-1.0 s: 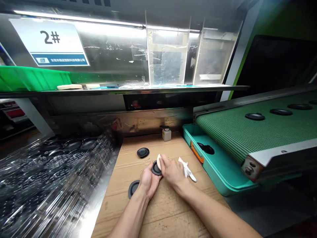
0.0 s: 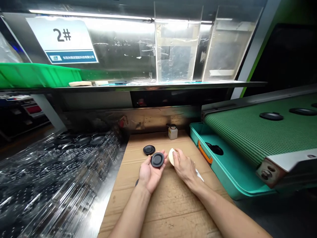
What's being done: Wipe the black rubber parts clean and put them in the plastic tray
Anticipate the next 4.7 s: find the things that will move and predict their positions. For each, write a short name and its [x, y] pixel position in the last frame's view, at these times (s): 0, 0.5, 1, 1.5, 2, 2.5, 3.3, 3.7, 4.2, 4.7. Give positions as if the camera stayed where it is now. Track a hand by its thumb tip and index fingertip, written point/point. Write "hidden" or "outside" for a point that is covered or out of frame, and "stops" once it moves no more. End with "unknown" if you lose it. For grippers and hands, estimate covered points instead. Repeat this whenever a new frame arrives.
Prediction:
round black rubber part: [158, 160] [155, 160] [160, 163] [161, 163] [163, 165] [164, 166] [155, 159] [159, 158] stops
round cream sponge pad: [172, 157] [170, 159] [171, 161] [164, 166] [164, 165] [165, 160] [171, 158] [167, 169] hidden hidden
left hand: [152, 155]/[159, 151] [150, 154]/[156, 150] [156, 155]/[161, 154] [158, 157]/[164, 155] [162, 158]/[167, 155] [163, 158]/[169, 154] [151, 155]/[157, 152] [164, 157]/[156, 146] [167, 163]/[152, 144] [169, 163]/[153, 144]
right hand: [175, 154]/[176, 151] [172, 156]/[172, 154] [172, 158]/[172, 159] [169, 159]/[168, 159] [169, 159]/[169, 151] [168, 159]/[171, 149] [174, 155]/[175, 151] [169, 162]/[170, 164] [169, 165]/[170, 167] [169, 165]/[171, 168]

